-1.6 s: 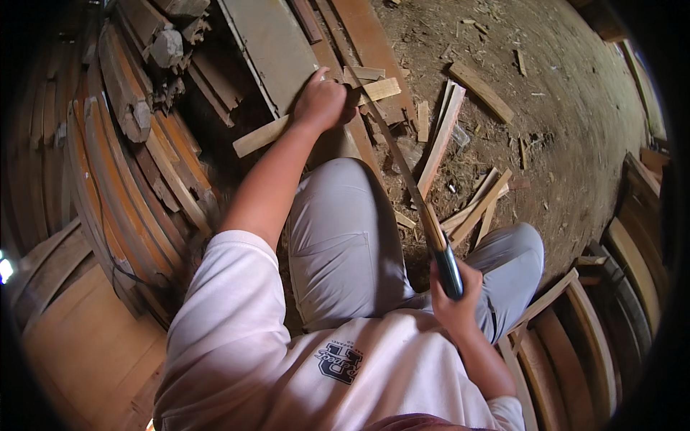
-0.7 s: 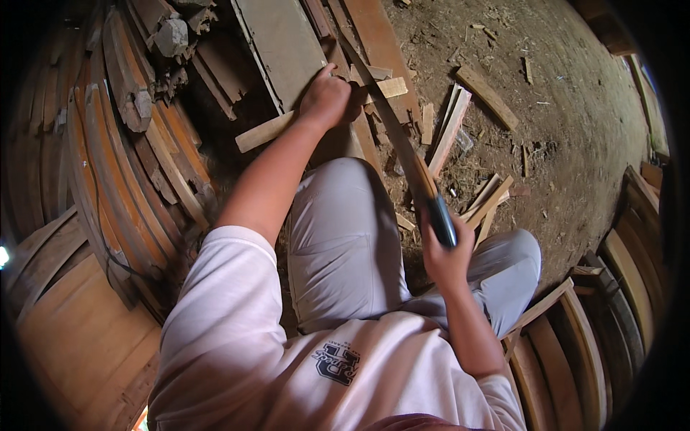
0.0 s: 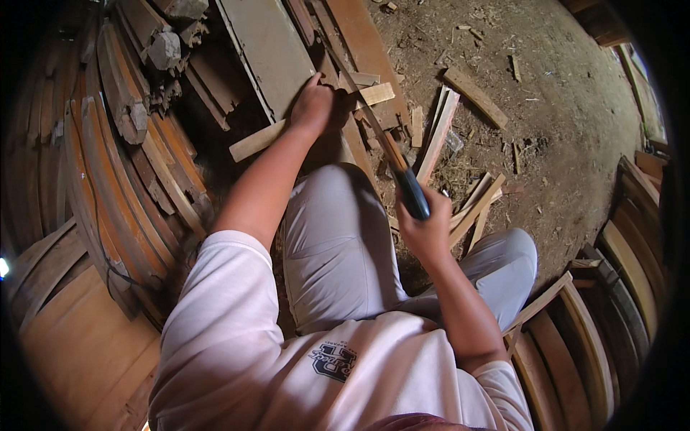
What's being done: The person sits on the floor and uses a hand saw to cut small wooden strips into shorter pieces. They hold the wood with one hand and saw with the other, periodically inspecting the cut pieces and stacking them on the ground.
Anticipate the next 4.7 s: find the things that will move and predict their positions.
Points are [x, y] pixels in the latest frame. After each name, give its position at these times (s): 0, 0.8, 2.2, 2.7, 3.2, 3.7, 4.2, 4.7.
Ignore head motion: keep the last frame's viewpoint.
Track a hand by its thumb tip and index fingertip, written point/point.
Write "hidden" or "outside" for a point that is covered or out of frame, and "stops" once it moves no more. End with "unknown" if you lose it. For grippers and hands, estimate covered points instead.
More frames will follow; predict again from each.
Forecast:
hand saw with dark handle: [379, 131] [379, 124] [405, 183] [376, 125] [404, 167] [421, 216] [401, 185] [393, 158]
left hand: [322, 96]/[324, 98] [332, 97]/[334, 100] [325, 101]/[327, 103] [320, 93]/[323, 93] [333, 102]/[331, 103] [334, 100]/[334, 101] [332, 100]/[330, 102] [343, 106]/[339, 101]
right hand: [401, 199]/[402, 192] [397, 188]/[399, 186] [422, 245]/[424, 246] [391, 184]/[394, 183] [428, 229]/[429, 225] [438, 288]/[441, 287] [417, 255]/[418, 252] [407, 207]/[408, 203]

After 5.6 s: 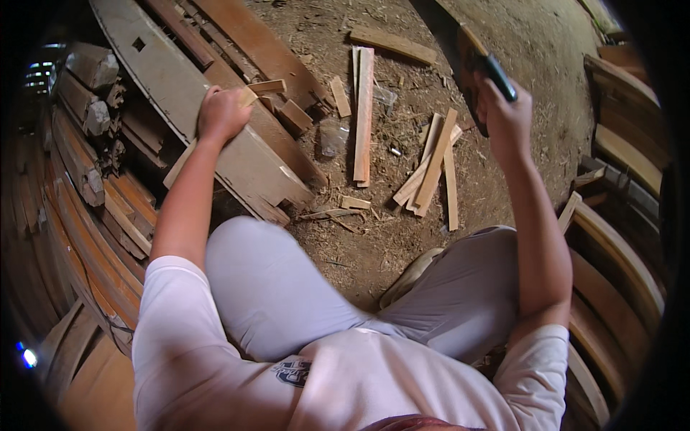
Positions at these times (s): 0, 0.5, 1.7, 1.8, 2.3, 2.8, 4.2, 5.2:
hand saw with dark handle: [461, 45] [524, 95] [545, 99] [548, 106] [540, 114] [536, 116] [533, 126] [534, 132]
pale wooden strip: [209, 138] [352, 107] [478, 182] [478, 182] [478, 182] [463, 174] [418, 174] [409, 170]
long reddish wooden strip: [364, 114] [364, 114] [362, 108] [361, 112] [395, 138] [398, 144] [398, 144] [389, 140]
left hand: [246, 102]/[239, 96] [344, 75]/[327, 68] [358, 134]/[336, 122] [355, 134]/[336, 129] [390, 160]/[369, 139] [438, 177]/[424, 171] [386, 156]/[368, 156] [379, 145]/[366, 144]
right hand: [479, 73]/[480, 87] [541, 79]/[536, 92] [550, 103]/[543, 116] [556, 106]/[550, 118] [551, 103]/[547, 115] [548, 104]/[551, 122] [547, 110]/[546, 127] [549, 109]/[545, 122]

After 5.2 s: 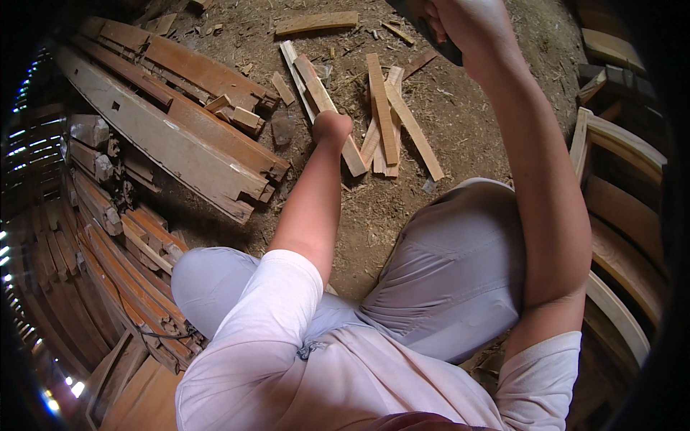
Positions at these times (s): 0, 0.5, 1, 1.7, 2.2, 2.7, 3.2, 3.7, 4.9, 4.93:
hand saw with dark handle: [420, 17] outside outside outside outside outside outside outside outside outside
pale wooden strip: [336, 127] [299, 97] [149, 96] [180, 71] [206, 59] [150, 39] [157, 27] [209, 14] [276, 28] [278, 28]
long reddish wooden strip: [322, 108] [306, 91] [216, 79] [238, 82] [253, 69] [212, 29] [214, 6] [267, 41] [312, 57] [313, 57]
left hand: [343, 119]/[334, 123] [328, 106]/[316, 121] [279, 64]/[283, 75] [283, 45]/[307, 51] [294, 33]/[317, 41] [315, 45]/[327, 41] [328, 57]/[314, 38] [342, 48]/[336, 47] stops
right hand: outside outside/[418, 0] [306, 4]/[338, 11] [260, 25]/[286, 22] [269, 10]/[292, 9] [279, 13]/[311, 10] [288, 25]/[320, 21] [290, 17]/[325, 22] [302, 11]/[326, 20] [303, 10]/[327, 20]

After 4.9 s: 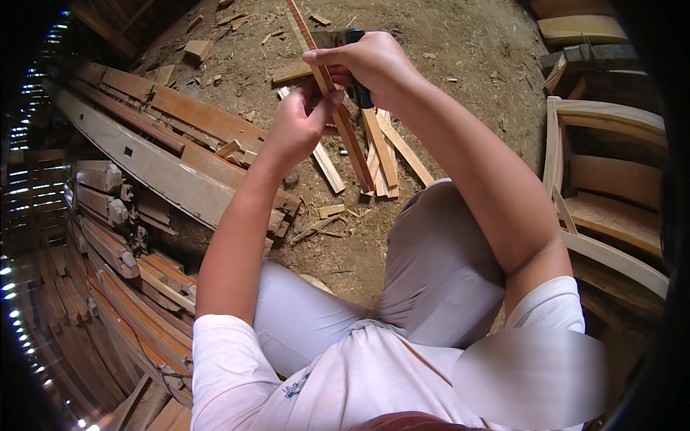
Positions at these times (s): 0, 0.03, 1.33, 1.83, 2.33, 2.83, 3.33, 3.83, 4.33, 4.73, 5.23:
hand saw with dark handle: [343, 45] [344, 45] [333, 38] [332, 43] [346, 51] [347, 45] [326, 48] [306, 51] [306, 55] [340, 46] [357, 39]
pale wooden strip: [320, 78] [321, 78] [320, 74] [323, 76] [228, 125] [202, 141] [210, 199] [216, 198] stops
long reddish wooden strip: [333, 97] [334, 97] [321, 61] [327, 80] [231, 111] [204, 129] [213, 180] [223, 181] stops
left hand: [340, 91]/[338, 90] [341, 91]/[338, 90] [332, 89]/[318, 51] [336, 83]/[330, 65] [229, 84]/[238, 105] [210, 115]/[204, 133] [221, 176]/[207, 184] [228, 180]/[209, 173] [227, 174]/[209, 165] [230, 169]/[215, 165] [232, 168]/[216, 161]
right hand: [309, 61]/[327, 67] [310, 60]/[327, 67] [315, 65]/[332, 70] [314, 58]/[332, 74] [330, 38]/[344, 52] [345, 29]/[356, 40] [337, 48]/[348, 55] [313, 68]/[328, 72] [323, 57]/[333, 64] [366, 37]/[371, 39] [384, 30]/[387, 35]

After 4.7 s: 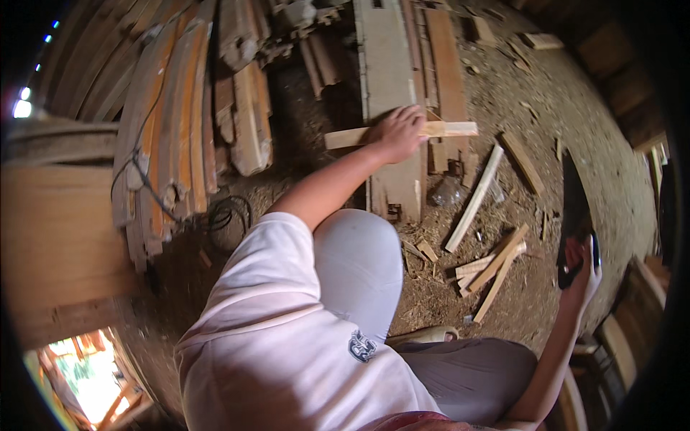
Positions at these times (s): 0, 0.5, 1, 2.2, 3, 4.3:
hand saw with dark handle: [575, 218] [580, 226] [578, 227] [455, 125] [460, 180] [458, 180]
left hand: [427, 138]/[423, 119] [429, 140]/[427, 118] [435, 141]/[432, 113] [417, 136]/[416, 121] [414, 133]/[404, 126] [415, 137]/[405, 129]
right hand: [589, 242]/[583, 239] [593, 250]/[587, 246] [589, 251]/[583, 250] [458, 175]/[457, 174] [468, 238]/[467, 237] [464, 235]/[462, 233]

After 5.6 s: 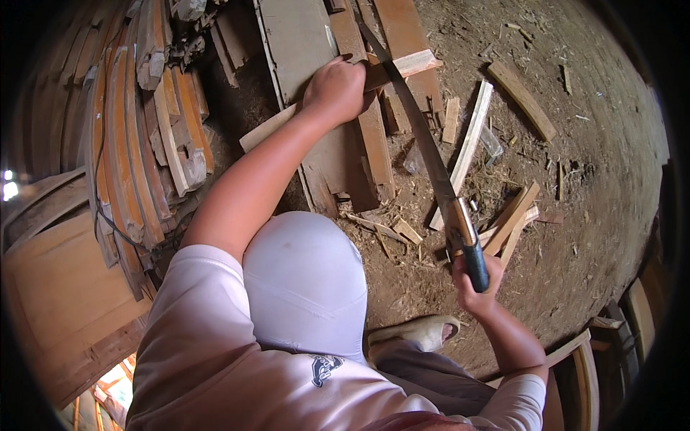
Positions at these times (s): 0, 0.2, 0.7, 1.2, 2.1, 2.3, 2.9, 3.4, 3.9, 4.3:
hand saw with dark handle: [440, 183] [440, 185] [446, 184] [533, 160] [618, 230] [625, 232] [620, 236] [597, 188] [500, 140] [420, 93]
pale wooden strip: [315, 106] [313, 107] [312, 107] [315, 107] [320, 73] [432, 120] [502, 256] stops
long reddish wooden strip: [341, 94] [339, 94] [339, 96] [343, 97] [353, 98] [353, 98] [353, 98] [357, 87] [329, 99] [337, 103]
left hand: [366, 91]/[353, 82] [365, 89]/[351, 80] [363, 87]/[350, 80] [379, 89]/[362, 71] [384, 37]/[366, 22] [526, 96]/[493, 74] [508, 153]/[510, 125] [391, 95]/[371, 49] [379, 93]/[367, 86] [378, 98]/[369, 90]
right hand: [458, 271]/[459, 269] [456, 265]/[457, 261] [466, 264]/[465, 257] [552, 275]/[560, 263] [613, 276]/[607, 276] [618, 271]/[611, 273] [613, 273]/[604, 279] [600, 257]/[591, 257] [513, 259]/[515, 257] [422, 180]/[424, 172]

